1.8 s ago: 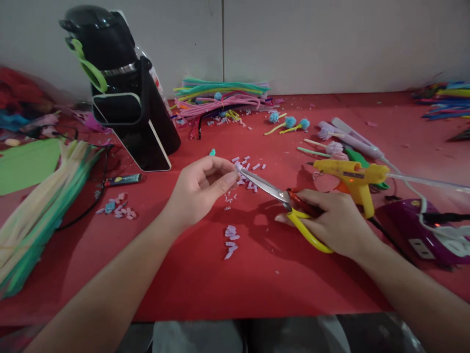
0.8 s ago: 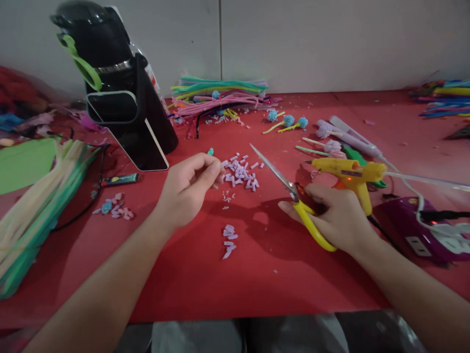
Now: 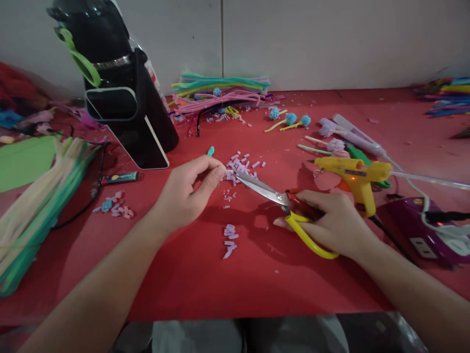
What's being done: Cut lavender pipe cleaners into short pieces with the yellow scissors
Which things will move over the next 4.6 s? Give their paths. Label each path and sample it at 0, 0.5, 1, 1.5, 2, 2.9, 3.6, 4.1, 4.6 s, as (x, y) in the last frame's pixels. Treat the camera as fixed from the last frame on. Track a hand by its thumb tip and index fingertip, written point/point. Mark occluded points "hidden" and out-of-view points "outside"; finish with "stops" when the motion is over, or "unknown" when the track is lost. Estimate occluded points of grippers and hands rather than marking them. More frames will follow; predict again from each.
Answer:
right hand: (229, 217)/(253, 212) (229, 217)/(256, 213) (229, 215)/(258, 213) (229, 215)/(265, 214) (228, 216)/(261, 213) (228, 217)/(254, 212) stops

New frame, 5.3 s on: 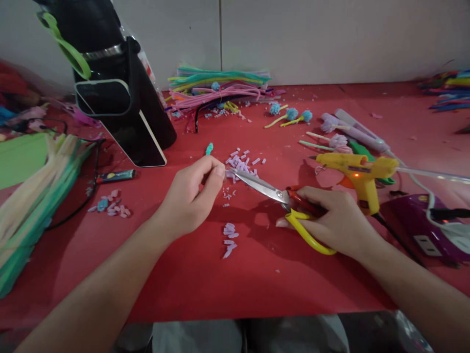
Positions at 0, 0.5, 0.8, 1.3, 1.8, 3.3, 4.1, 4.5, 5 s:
right hand: (229, 214)/(252, 208) (228, 211)/(257, 208) (230, 215)/(258, 209) (229, 213)/(257, 209) (231, 213)/(262, 210) (231, 217)/(261, 210) (231, 213)/(267, 209) (230, 214)/(254, 209) (231, 215)/(266, 208)

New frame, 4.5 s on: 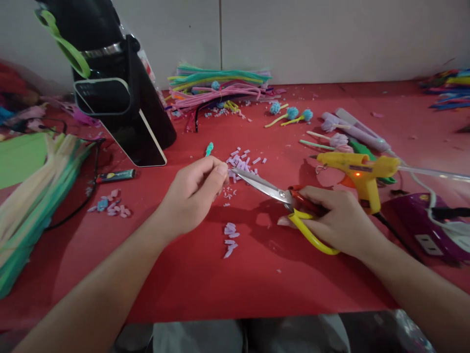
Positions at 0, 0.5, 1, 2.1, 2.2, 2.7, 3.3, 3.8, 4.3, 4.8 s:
short lavender pipe cleaner piece: (229, 171) (225, 170) (226, 170) (228, 171) (228, 172) (228, 171) (230, 171) (231, 172) (225, 209) (224, 216)
left hand: (176, 160)/(175, 180) (171, 159)/(168, 181) (174, 158)/(168, 182) (176, 160)/(174, 181) (176, 159)/(173, 181) (177, 160)/(174, 179) (178, 162)/(176, 180) (180, 163)/(178, 179) (181, 200)/(169, 212) (170, 170)/(171, 172)
right hand: (231, 214)/(255, 209) (232, 215)/(267, 208) (232, 215)/(257, 209) (232, 216)/(262, 210) (231, 216)/(263, 210) (232, 214)/(268, 209) (234, 211)/(268, 208) (232, 215)/(265, 210) (234, 211)/(271, 207) (234, 209)/(273, 206)

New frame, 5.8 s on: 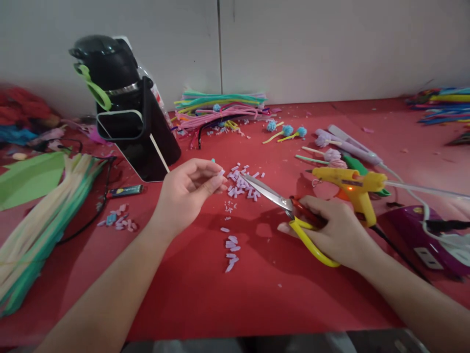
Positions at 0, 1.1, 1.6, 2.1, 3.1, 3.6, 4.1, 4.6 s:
yellow-handled scissors: (292, 208) (288, 211) (288, 212) (295, 206) (284, 213) stops
short lavender pipe cleaner piece: (222, 174) (238, 177) (238, 177) (224, 179) (227, 187) stops
left hand: (178, 172)/(172, 167) (191, 175)/(192, 185) (191, 175)/(193, 179) (174, 169)/(173, 185) (176, 178)/(173, 192) (177, 179)/(175, 193) stops

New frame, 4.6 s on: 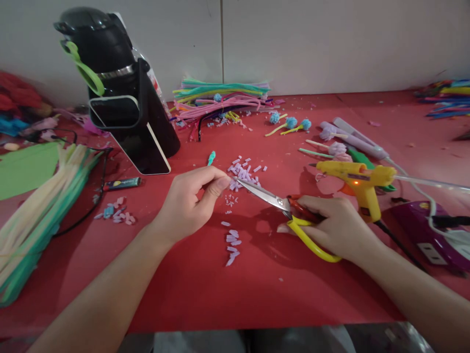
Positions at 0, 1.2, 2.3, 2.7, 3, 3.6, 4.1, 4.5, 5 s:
left hand: (180, 172)/(177, 187) (176, 167)/(166, 192) (179, 169)/(180, 187) stops

